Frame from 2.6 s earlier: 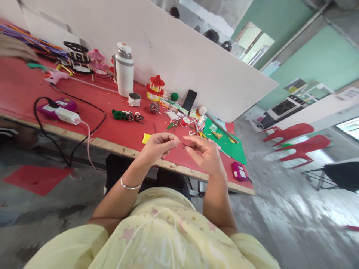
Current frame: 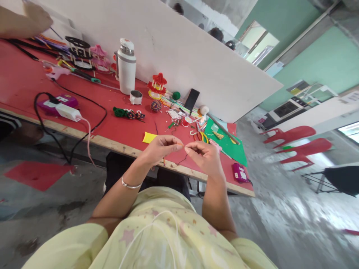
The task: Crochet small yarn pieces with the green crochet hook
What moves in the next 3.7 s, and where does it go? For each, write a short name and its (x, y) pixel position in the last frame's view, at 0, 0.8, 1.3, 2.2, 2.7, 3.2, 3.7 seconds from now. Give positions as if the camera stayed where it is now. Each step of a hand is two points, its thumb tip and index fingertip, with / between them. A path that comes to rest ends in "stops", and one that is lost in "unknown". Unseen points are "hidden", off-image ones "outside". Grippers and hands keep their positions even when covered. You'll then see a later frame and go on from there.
right hand: (186, 149)/(184, 151) (185, 148)/(186, 151) (185, 147)/(187, 151) (185, 146)/(189, 149) (184, 146)/(190, 149) (187, 145)/(184, 140) (188, 147)/(185, 146)

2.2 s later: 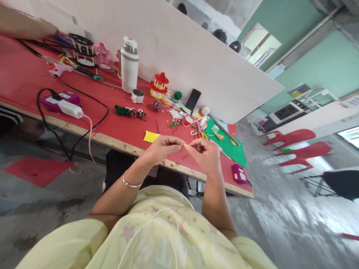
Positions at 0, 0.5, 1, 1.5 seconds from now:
right hand: (186, 145)/(190, 149) (185, 146)/(191, 148) (188, 144)/(185, 139) (189, 146)/(187, 145)

